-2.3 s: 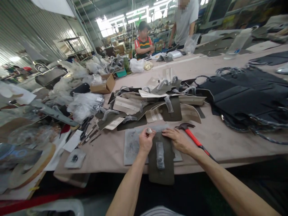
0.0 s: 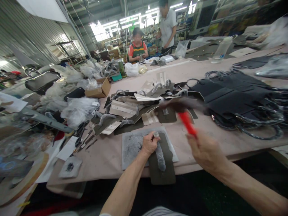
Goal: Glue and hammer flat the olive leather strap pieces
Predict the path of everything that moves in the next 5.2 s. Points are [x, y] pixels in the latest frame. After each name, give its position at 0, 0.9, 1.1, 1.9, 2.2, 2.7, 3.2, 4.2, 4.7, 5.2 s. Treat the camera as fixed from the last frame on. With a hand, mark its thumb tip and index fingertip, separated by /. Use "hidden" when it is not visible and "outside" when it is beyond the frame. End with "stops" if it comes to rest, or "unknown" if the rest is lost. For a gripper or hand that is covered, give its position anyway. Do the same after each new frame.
red and black claw hammer: [191, 129] [191, 148] [191, 148] [191, 148] [189, 143] [189, 148] [187, 138] [192, 149] stops
small metal punch tool: [156, 136] [151, 133] [143, 130] [154, 132] [155, 131] [158, 133] [160, 135] [159, 135] [154, 134] [150, 134]
olive leather piece with wrapped handle: [161, 158] [160, 158] [164, 166] [164, 157] [166, 158] [165, 158] [165, 159] [165, 157] [144, 139] [128, 124]
left hand: [158, 138]/[159, 138] [158, 135]/[156, 134] [149, 129]/[146, 129] [160, 133]/[158, 133] [161, 133]/[159, 134] [161, 136]/[161, 135] [162, 138]/[163, 138] [163, 137]/[161, 136] unknown
right hand: [188, 136]/[193, 142] [167, 160]/[156, 156] [166, 155]/[162, 154] [161, 149]/[162, 141] [184, 145]/[188, 140] [187, 147]/[188, 148] [186, 139]/[193, 145] [164, 151]/[164, 145] unknown

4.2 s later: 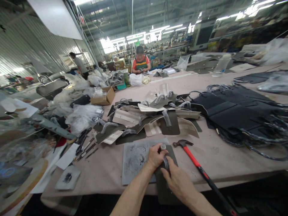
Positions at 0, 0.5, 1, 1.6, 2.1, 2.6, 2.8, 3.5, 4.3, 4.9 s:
red and black claw hammer: [198, 166] [198, 166] [198, 166] [198, 166] [198, 166] [193, 162] [197, 164] [185, 151] [189, 157] [193, 166]
small metal punch tool: [162, 148] [158, 147] [153, 146] [149, 144] [146, 143] [152, 144] [153, 145] [158, 148] [158, 149] [147, 139]
olive leather piece with wrapped handle: [168, 173] [147, 151] [131, 134] stops
olive leather piece with wrapped handle: [168, 121] [168, 121] [168, 121] [148, 133] [165, 175] [162, 176] [163, 176] [163, 175] [164, 176] [162, 172]

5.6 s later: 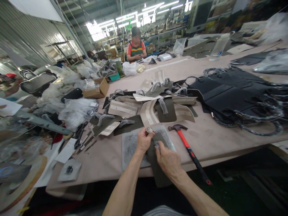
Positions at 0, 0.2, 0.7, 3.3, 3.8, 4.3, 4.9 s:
red and black claw hammer: [188, 148] [188, 148] [184, 144] hidden hidden [180, 140] [180, 140]
small metal punch tool: [149, 131] [149, 133] [148, 135] hidden hidden hidden [143, 134]
olive leather piece with wrapped handle: [160, 158] [159, 157] [160, 159] hidden hidden [128, 124] [128, 124]
olive leather piece with wrapped handle: [165, 109] [165, 109] [165, 109] [165, 109] [165, 109] [165, 109] [153, 109]
right hand: [157, 147]/[158, 144] [154, 149]/[157, 146] [175, 147]/[180, 143] unknown

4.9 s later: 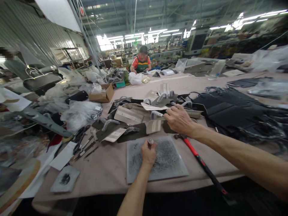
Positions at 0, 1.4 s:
olive leather piece with wrapped handle: [161, 118] [165, 166]
left hand: [155, 143]/[153, 143] [162, 144]/[159, 143]
right hand: [168, 120]/[167, 120] [170, 174]/[162, 165]

